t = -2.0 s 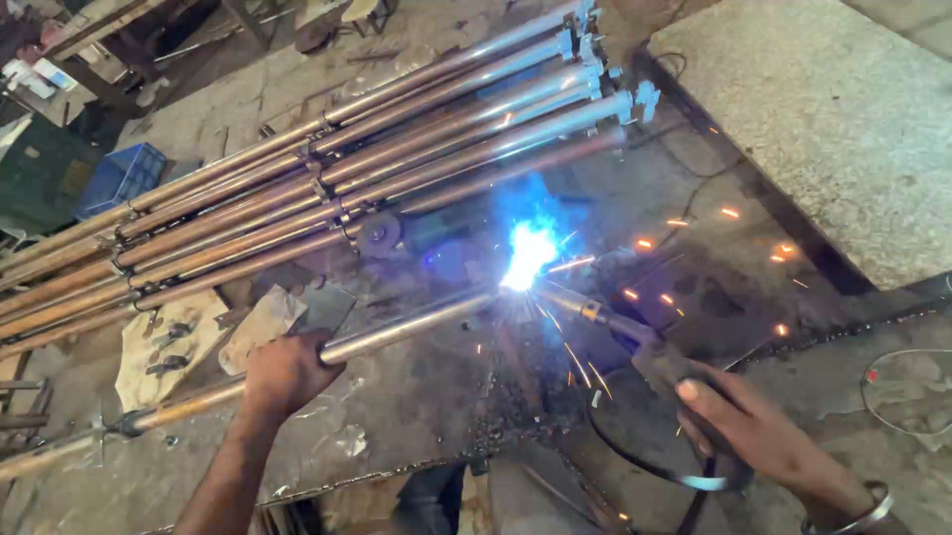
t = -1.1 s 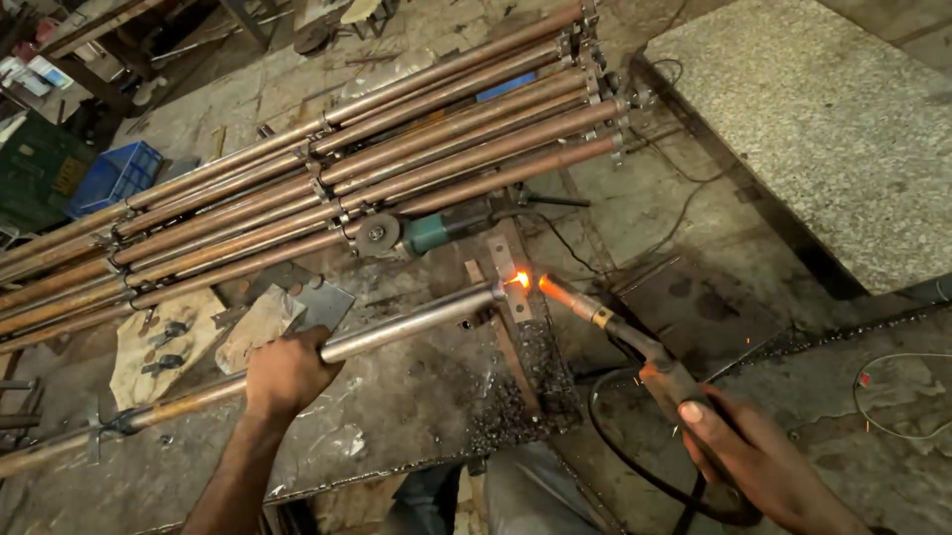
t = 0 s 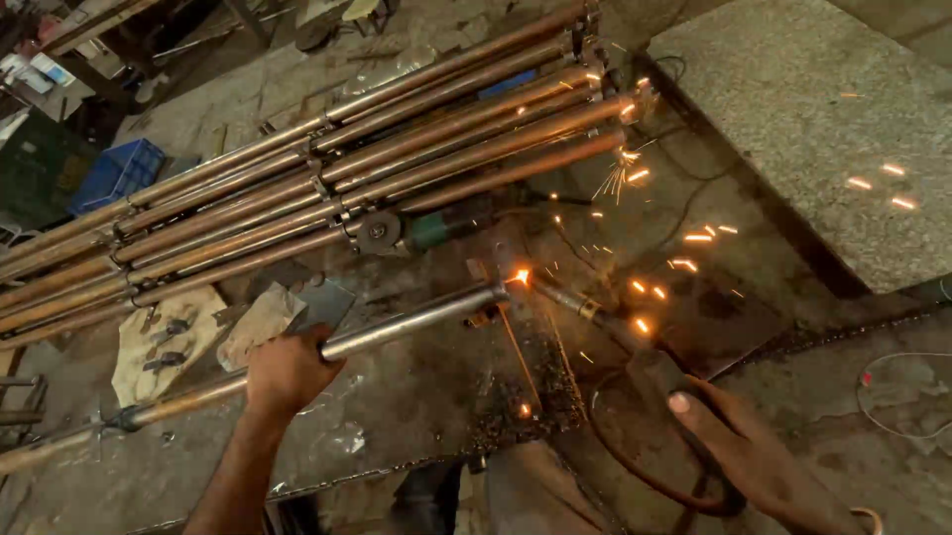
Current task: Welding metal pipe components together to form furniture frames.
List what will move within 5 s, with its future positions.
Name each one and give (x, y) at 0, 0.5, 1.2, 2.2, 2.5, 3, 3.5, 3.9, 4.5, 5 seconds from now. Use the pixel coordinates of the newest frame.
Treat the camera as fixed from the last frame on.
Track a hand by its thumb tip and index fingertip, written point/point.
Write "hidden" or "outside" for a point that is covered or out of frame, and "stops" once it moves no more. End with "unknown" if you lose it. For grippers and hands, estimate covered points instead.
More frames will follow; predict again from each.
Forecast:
right hand: (675, 396)/(663, 396) (677, 401)/(673, 415) (677, 403)/(662, 402) (681, 402)/(666, 410) (684, 405)/(671, 407) (685, 399)/(675, 382) (682, 395)/(662, 382) (679, 402)/(664, 396) (683, 397)/(685, 388) (678, 397)/(665, 391)

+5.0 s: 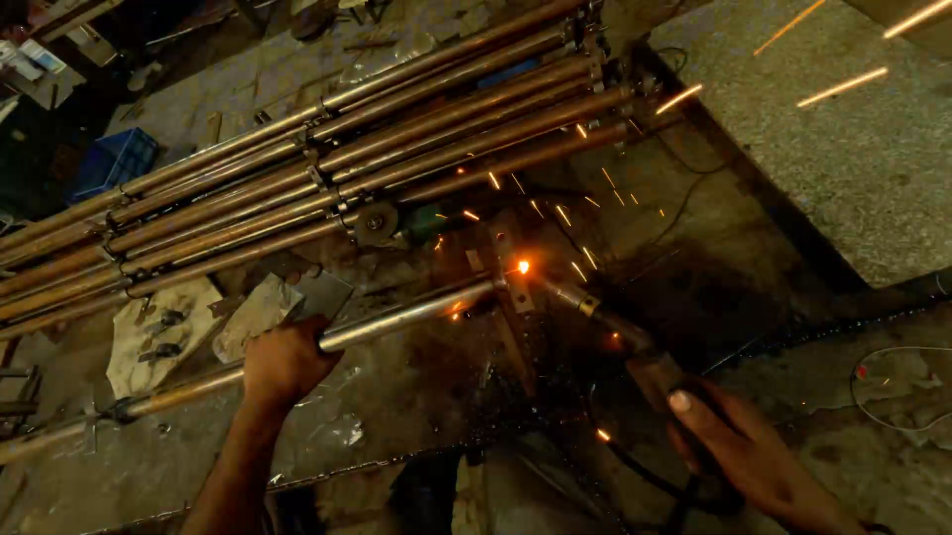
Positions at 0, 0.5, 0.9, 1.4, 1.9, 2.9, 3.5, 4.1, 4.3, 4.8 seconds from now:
long steel pipe with end plate: (266, 366) (267, 366) (268, 370) (278, 361) (282, 355) (286, 357) (291, 359) (291, 354) (292, 348) (304, 348)
MIG welding torch: (654, 370) (653, 373) (658, 372) (663, 366) (658, 371) (648, 364) (660, 371) (667, 370) (675, 367) (681, 359)
left hand: (341, 351)/(328, 327) (340, 347)/(326, 330) (346, 355)/(327, 315) (334, 336)/(328, 313) (336, 328)/(330, 323) (341, 335)/(335, 318) (350, 338)/(338, 314) (355, 345)/(351, 302) (360, 342)/(347, 320) (364, 323)/(345, 322)
right hand: (676, 392)/(663, 386) (674, 392)/(662, 399) (682, 399)/(682, 386) (691, 402)/(695, 382) (678, 397)/(678, 419) (675, 396)/(671, 387) (681, 402)/(693, 385) (686, 403)/(670, 402) (696, 401)/(684, 410) (695, 382)/(677, 392)

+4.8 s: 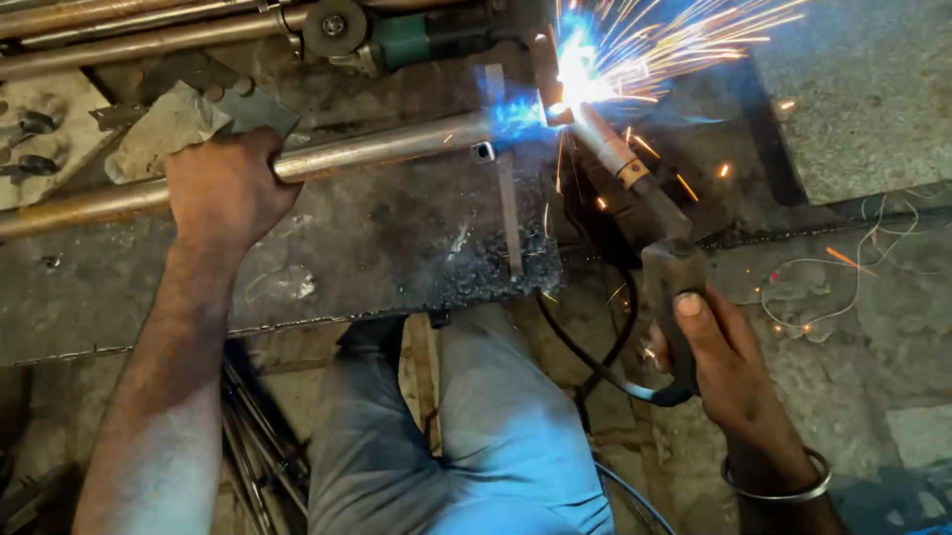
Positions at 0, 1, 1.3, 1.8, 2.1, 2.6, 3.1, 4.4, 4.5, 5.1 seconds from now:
left hand: (301, 166)/(275, 160) (291, 170)/(283, 155) (307, 163)/(283, 160) (303, 163)/(288, 158) (306, 167)/(289, 154) (307, 170)/(289, 158) (306, 164)/(284, 153) (316, 172)/(292, 144) (316, 166)/(285, 146) (309, 166)/(283, 150)
right hand: (687, 292)/(653, 298) (690, 288)/(652, 301) (693, 287)/(658, 313) (692, 293)/(657, 304) (696, 294)/(659, 301) (696, 291)/(661, 312) (697, 292)/(658, 319) (692, 301)/(660, 310) (692, 302)/(660, 315) (686, 299)/(654, 316)

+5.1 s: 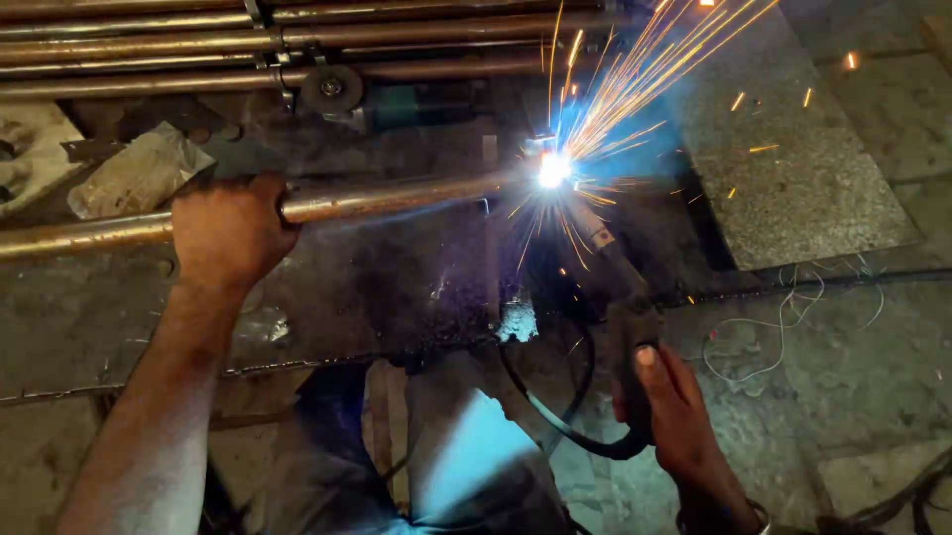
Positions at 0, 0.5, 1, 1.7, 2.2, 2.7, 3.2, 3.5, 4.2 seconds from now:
left hand: (302, 210)/(279, 193) (294, 214)/(284, 188) (290, 219)/(283, 195) (291, 225)/(281, 203) (289, 232)/(270, 209) (288, 238)/(262, 220) (302, 229)/(279, 206) (297, 239)/(265, 220) (308, 238)/(287, 217)
right hand: (646, 347)/(618, 362) (649, 352)/(626, 344) (646, 352)/(618, 352) (641, 354)/(613, 368) (644, 359)/(613, 363) (640, 359)/(611, 349) (643, 361)/(615, 365) stops

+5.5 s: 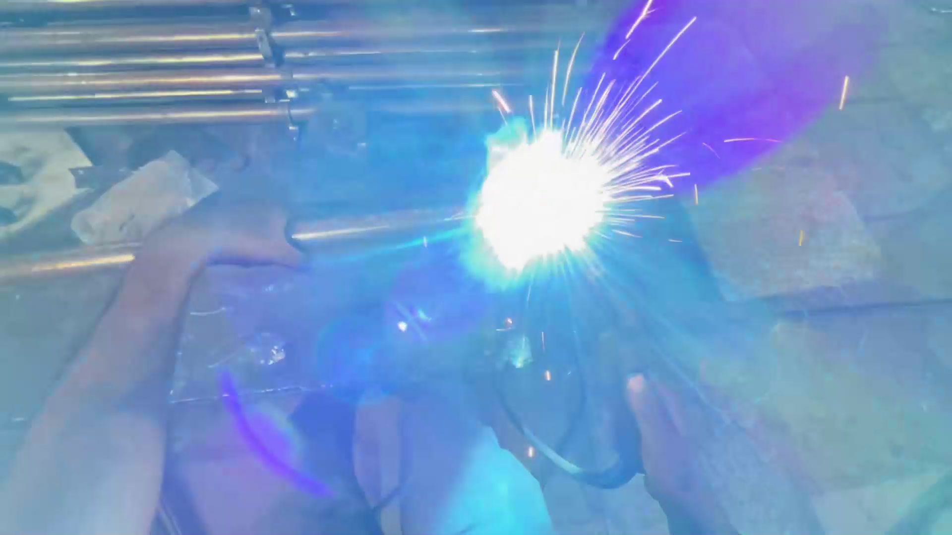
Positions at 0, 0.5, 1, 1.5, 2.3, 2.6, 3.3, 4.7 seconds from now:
left hand: (305, 268)/(284, 251) (291, 244)/(282, 223) (300, 250)/(279, 230) (299, 247)/(280, 228) (294, 258)/(279, 229) (297, 255)/(278, 238) (303, 259)/(279, 240) (309, 250)/(287, 231)

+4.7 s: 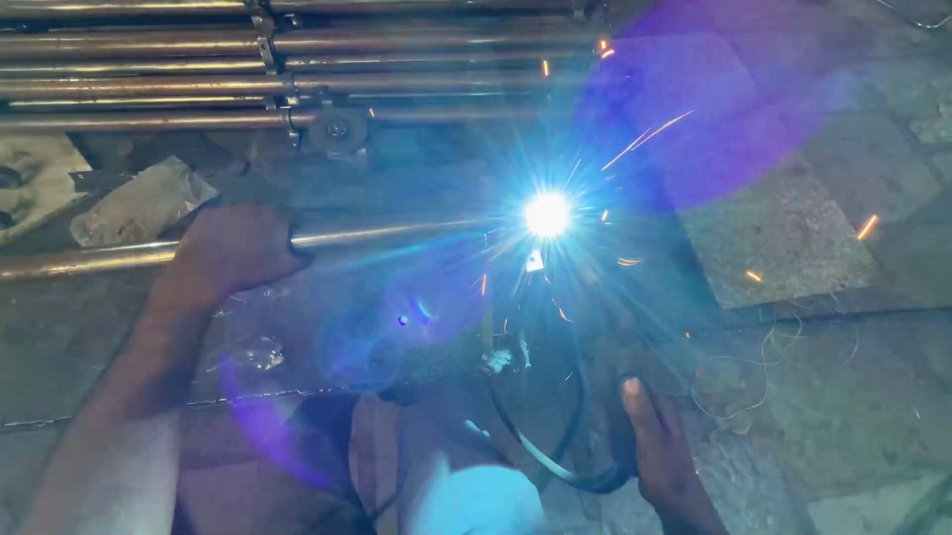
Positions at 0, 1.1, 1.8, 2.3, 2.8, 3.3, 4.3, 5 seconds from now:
right hand: (633, 381)/(614, 393) (633, 382)/(607, 395) (634, 382)/(613, 391) (632, 375)/(607, 397) (635, 386)/(618, 383) (628, 380)/(601, 404) (625, 382)/(595, 397) (626, 384)/(593, 388)

